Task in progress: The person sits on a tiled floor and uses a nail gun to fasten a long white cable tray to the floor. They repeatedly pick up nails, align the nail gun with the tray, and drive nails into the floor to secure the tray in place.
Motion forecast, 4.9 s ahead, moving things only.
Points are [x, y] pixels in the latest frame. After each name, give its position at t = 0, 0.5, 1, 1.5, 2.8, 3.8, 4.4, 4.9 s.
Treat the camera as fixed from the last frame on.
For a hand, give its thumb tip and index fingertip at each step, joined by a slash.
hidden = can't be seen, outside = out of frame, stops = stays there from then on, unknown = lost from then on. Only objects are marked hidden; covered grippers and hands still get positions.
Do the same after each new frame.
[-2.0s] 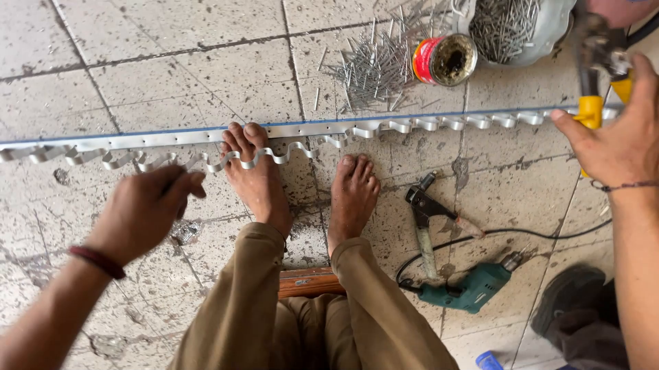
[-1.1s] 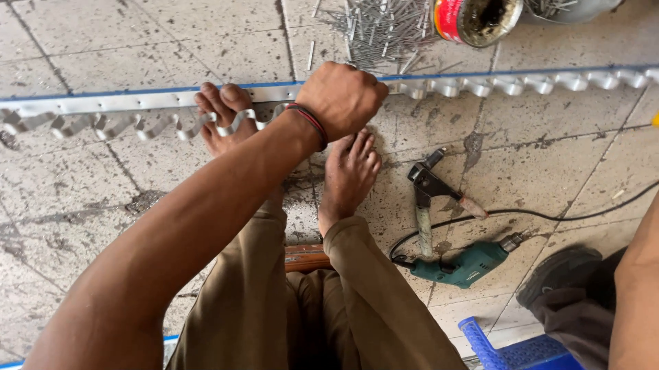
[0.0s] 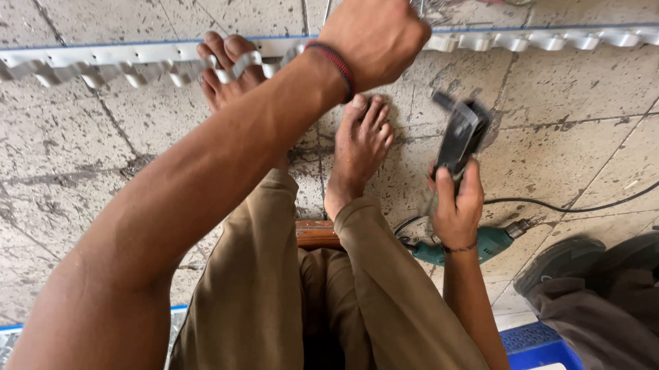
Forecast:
hand rivet gun: [456, 152] [460, 145] [472, 170] [483, 194] [469, 201] [445, 186] [465, 188] [430, 145]
small bunch of rivets: hidden hidden hidden [467, 106] [440, 140] [433, 125] hidden hidden
left hand: [424, 41]/[390, 54] [417, 73]/[394, 39] [417, 178]/[417, 149] [470, 120]/[476, 96] [443, 143]/[452, 136] [430, 113]/[445, 104] [450, 110]/[474, 103] [383, 68]/[382, 60]
right hand: [438, 169]/[440, 159] [440, 163]/[453, 142] unknown

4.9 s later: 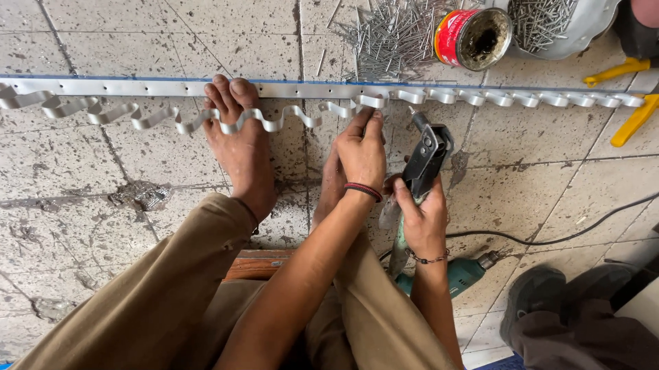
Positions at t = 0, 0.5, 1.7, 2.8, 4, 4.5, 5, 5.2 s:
hand rivet gun: [418, 180] [412, 157] [419, 149] [421, 143] [416, 149] [426, 149] [423, 153] [430, 167]
left hand: [378, 114]/[376, 107] [388, 114]/[392, 107] [398, 103]/[398, 98] [393, 99]/[398, 110] [384, 104]/[365, 113] [466, 118]/[436, 129] [477, 108]/[437, 124] [450, 109]/[439, 138]
right hand: [403, 179]/[410, 161] [396, 158]/[398, 157] [397, 150]/[394, 162] [405, 134]/[435, 132] [400, 140]/[428, 135] [412, 171]/[439, 140] [401, 190]/[409, 188] [421, 211]/[423, 220]

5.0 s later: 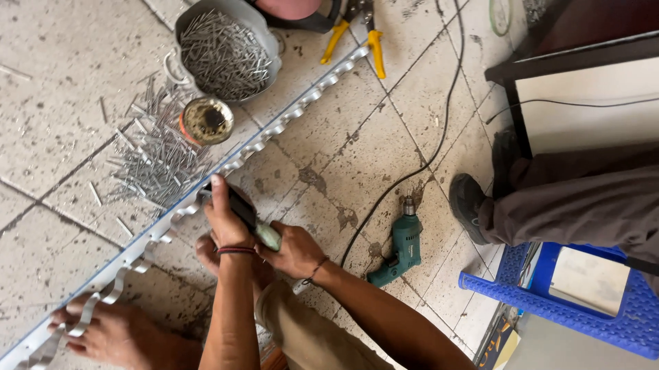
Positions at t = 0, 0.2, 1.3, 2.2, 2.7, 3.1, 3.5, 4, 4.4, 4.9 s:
hand rivet gun: [245, 216] [256, 222] [251, 214] [240, 220] [226, 222] [226, 224] [227, 230] [245, 214] [245, 246] [334, 298]
left hand: [233, 166]/[241, 184] [221, 181]/[243, 197] [220, 195]/[222, 211] [211, 183]/[231, 203] [173, 187]/[217, 202] [161, 191]/[213, 208] [181, 194]/[218, 210] [182, 189]/[227, 202] [187, 211]/[221, 229] [238, 277]/[238, 264]
right hand: [255, 253]/[267, 241] [281, 255]/[297, 253] [267, 249]/[278, 246] [253, 259]/[262, 259] [262, 272]/[267, 261] [247, 252]/[251, 260] [249, 280]/[253, 267] [271, 241]/[269, 244] [272, 301]/[271, 288] [334, 335]/[339, 348]

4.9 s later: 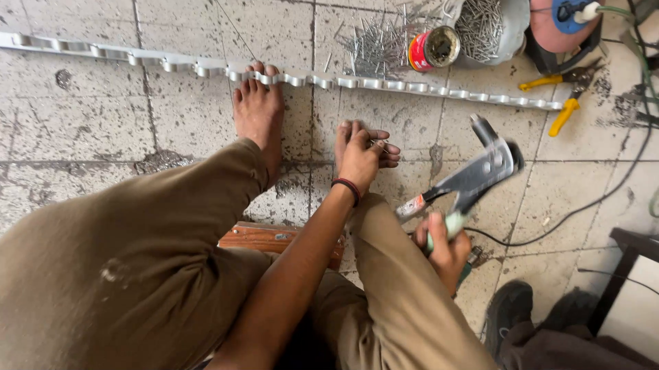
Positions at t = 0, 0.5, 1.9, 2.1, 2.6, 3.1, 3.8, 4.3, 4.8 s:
hand rivet gun: [465, 187] [428, 127] [429, 176] [420, 174] [422, 162] [429, 144] [408, 153] [398, 145] [401, 156]
small bunch of rivets: [379, 146] hidden [393, 117] [394, 116] [400, 111] [410, 100] [393, 108] hidden hidden
left hand: [382, 141]/[386, 136] [404, 103]/[400, 143] [385, 103]/[387, 106] [386, 101]/[388, 106] [394, 96]/[392, 100] [416, 96]/[420, 96] [377, 98]/[393, 102] [349, 84]/[341, 67] [338, 78]/[326, 85]
right hand: [437, 214]/[421, 232] [434, 153]/[419, 166] [411, 177]/[400, 180] [401, 176]/[389, 177] [402, 163]/[391, 168] [395, 190]/[391, 186] [390, 160]/[395, 154] [382, 157]/[379, 150] [386, 160]/[385, 164]

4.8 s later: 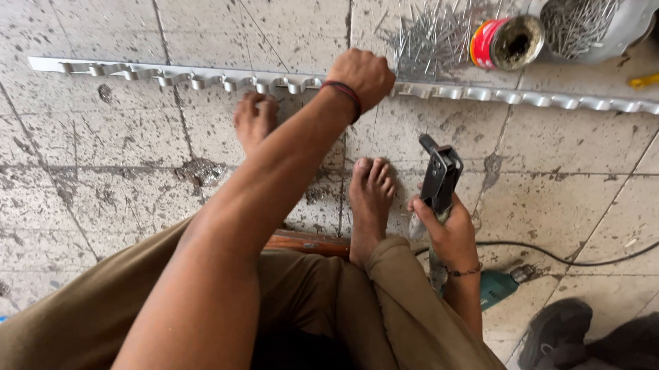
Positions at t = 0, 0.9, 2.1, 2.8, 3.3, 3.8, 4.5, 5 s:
hand rivet gun: [437, 195] [441, 154] [435, 155] [452, 161] [450, 155] [436, 153] stops
long white metal rail with wavy strip: [366, 87] [376, 99] [366, 96] stops
left hand: [376, 82]/[360, 92] [411, 96]/[411, 94] [449, 91]/[429, 127] [450, 103]/[431, 132] [451, 110]/[434, 134] [452, 87]/[431, 121] [447, 93]/[448, 130] [443, 88]/[435, 123]
right hand: [417, 201]/[418, 198] [426, 154]/[441, 155] [428, 161]/[442, 156] [450, 198]/[462, 208] [453, 208]/[457, 200] [419, 178]/[427, 192] [414, 183]/[425, 189] [422, 194]/[427, 191]

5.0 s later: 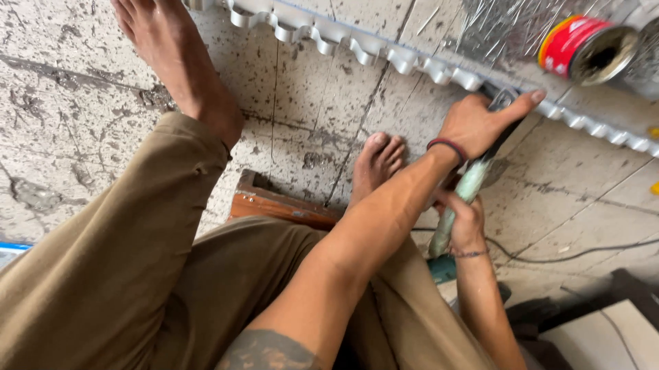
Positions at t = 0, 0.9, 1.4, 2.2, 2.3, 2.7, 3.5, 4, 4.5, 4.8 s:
hand rivet gun: [482, 159] [497, 166] [471, 159] [468, 157] [467, 156] [470, 153] [512, 166] [534, 259] [552, 282] [547, 245]
small bunch of rivets: hidden hidden hidden hidden hidden hidden hidden [450, 145] [505, 140] [495, 134]
left hand: [538, 93]/[494, 125] [512, 113]/[478, 133] [526, 103]/[475, 124] [523, 97]/[475, 121] [522, 97]/[475, 122] [530, 91]/[482, 120] [567, 97]/[513, 134] [453, 133]/[463, 126] [507, 156]/[531, 129] [518, 116]/[530, 114]
right hand: [437, 190]/[442, 188] [498, 226]/[511, 241] [430, 185]/[443, 198] [431, 176]/[430, 182] [429, 176]/[429, 179] [431, 175]/[431, 175] [455, 205]/[460, 180] [477, 277]/[478, 270] [548, 295]/[531, 248] [541, 258]/[523, 224]

